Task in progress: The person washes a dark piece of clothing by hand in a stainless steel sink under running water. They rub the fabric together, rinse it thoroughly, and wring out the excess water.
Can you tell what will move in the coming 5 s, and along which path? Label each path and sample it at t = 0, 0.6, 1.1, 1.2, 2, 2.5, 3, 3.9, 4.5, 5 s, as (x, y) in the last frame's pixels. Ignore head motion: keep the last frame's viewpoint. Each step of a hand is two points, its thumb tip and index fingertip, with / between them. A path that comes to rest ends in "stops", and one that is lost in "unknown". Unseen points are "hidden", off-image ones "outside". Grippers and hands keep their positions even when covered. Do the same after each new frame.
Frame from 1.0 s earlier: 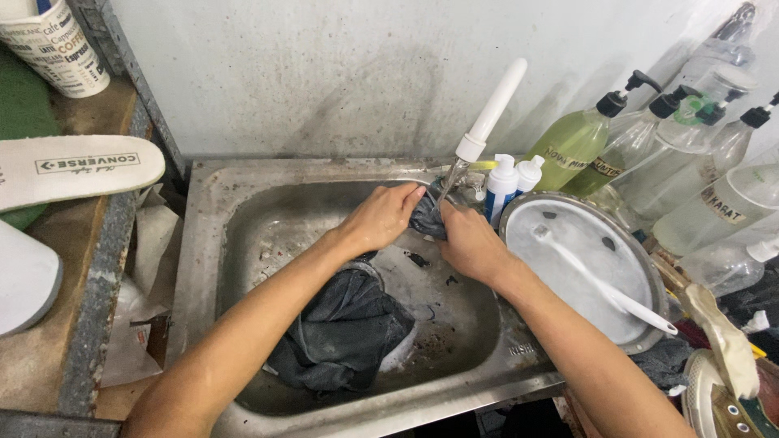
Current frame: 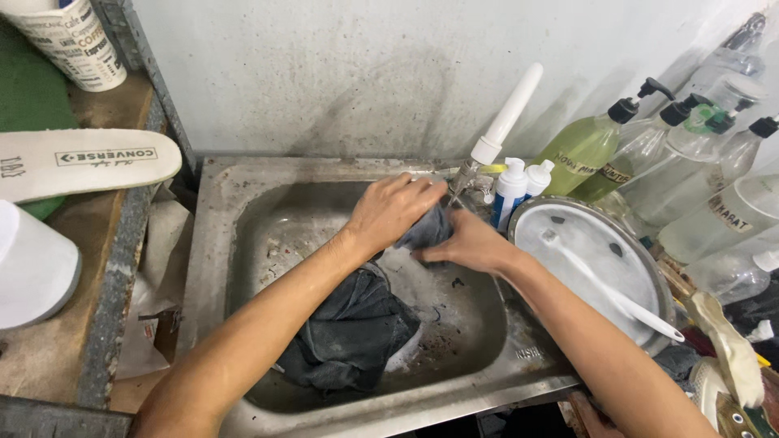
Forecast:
small dark gray cloth: (427, 226) (441, 222) (431, 228) (435, 230) (443, 214) (439, 213) (437, 232) (437, 222) (440, 240) (443, 239)
left hand: (428, 197)/(441, 189) (450, 244)/(443, 239) (414, 217)/(434, 205) (425, 215)/(441, 205) (469, 225)/(448, 226) (417, 223)/(445, 201) (415, 233)/(421, 222) (433, 241)/(429, 222) (417, 242)/(425, 220) (441, 263)/(435, 274)
right hand: (422, 257)/(422, 239) (446, 235)/(451, 198) (413, 252)/(422, 221) (409, 256)/(414, 239) (462, 200)/(459, 197) (442, 235)/(446, 200) (455, 244)/(457, 248) (428, 252)/(440, 212) (428, 271)/(444, 272) (459, 229)/(464, 232)

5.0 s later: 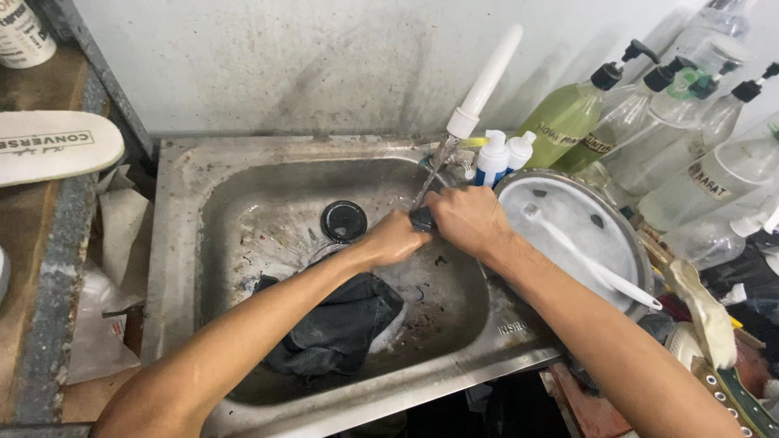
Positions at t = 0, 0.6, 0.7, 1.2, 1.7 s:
small dark gray cloth: (422, 219) (434, 223) (433, 221) (436, 220) (440, 227)
left hand: (421, 244)/(415, 255) (456, 247)/(432, 249) (455, 244)/(433, 246) (458, 243)/(435, 240) (453, 246)/(441, 253)
right hand: (438, 208)/(444, 211) (455, 202)/(455, 209) (454, 200)/(454, 207) (459, 203)/(460, 209) (463, 212)/(465, 217)

